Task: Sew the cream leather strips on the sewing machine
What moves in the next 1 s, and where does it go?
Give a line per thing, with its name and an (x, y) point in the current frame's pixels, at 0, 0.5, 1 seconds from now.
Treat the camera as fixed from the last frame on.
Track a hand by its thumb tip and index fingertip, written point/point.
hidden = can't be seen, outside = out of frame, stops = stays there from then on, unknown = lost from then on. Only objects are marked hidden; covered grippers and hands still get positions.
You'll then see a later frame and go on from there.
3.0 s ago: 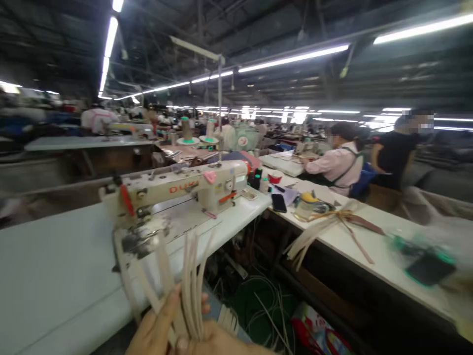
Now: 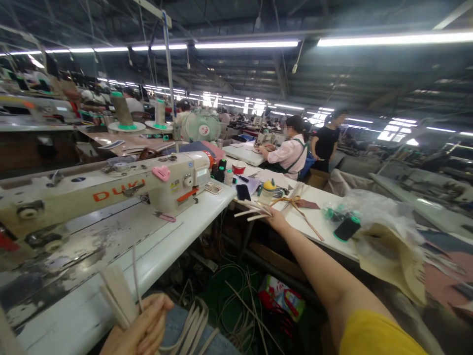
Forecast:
large bundle of cream leather strips: hidden (204, 275) (221, 259)
cream strip bundle with brown tie and tag: (275, 204) (278, 224) (265, 232)
right hand: (260, 217)/(260, 212) (254, 226)/(250, 224) (228, 252)/(225, 247)

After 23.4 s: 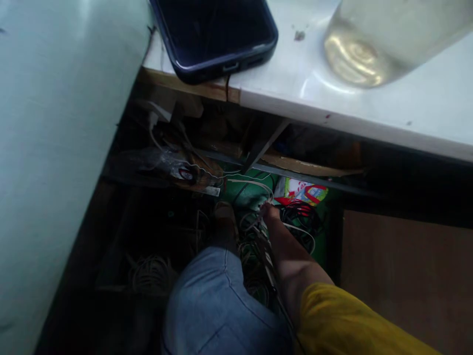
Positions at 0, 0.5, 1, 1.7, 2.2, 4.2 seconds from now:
small bunch of cream leather strips: (270, 205) (330, 227) hidden hidden hidden hidden
right hand: (261, 194)/(261, 193) (328, 212)/(320, 214) unknown

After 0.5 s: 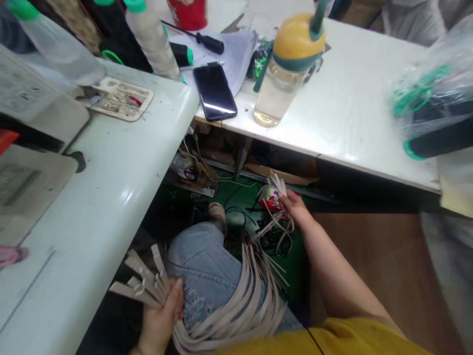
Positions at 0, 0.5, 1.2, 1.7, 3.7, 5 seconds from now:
large bundle of cream leather strips: (181, 330) outside hidden hidden hidden hidden
small bunch of cream leather strips: (281, 202) (420, 290) hidden hidden (373, 265) (350, 301)
left hand: (179, 279)/(174, 301) (150, 318)/outside unknown
right hand: (279, 192)/(277, 196) (460, 326)/(413, 290) unknown

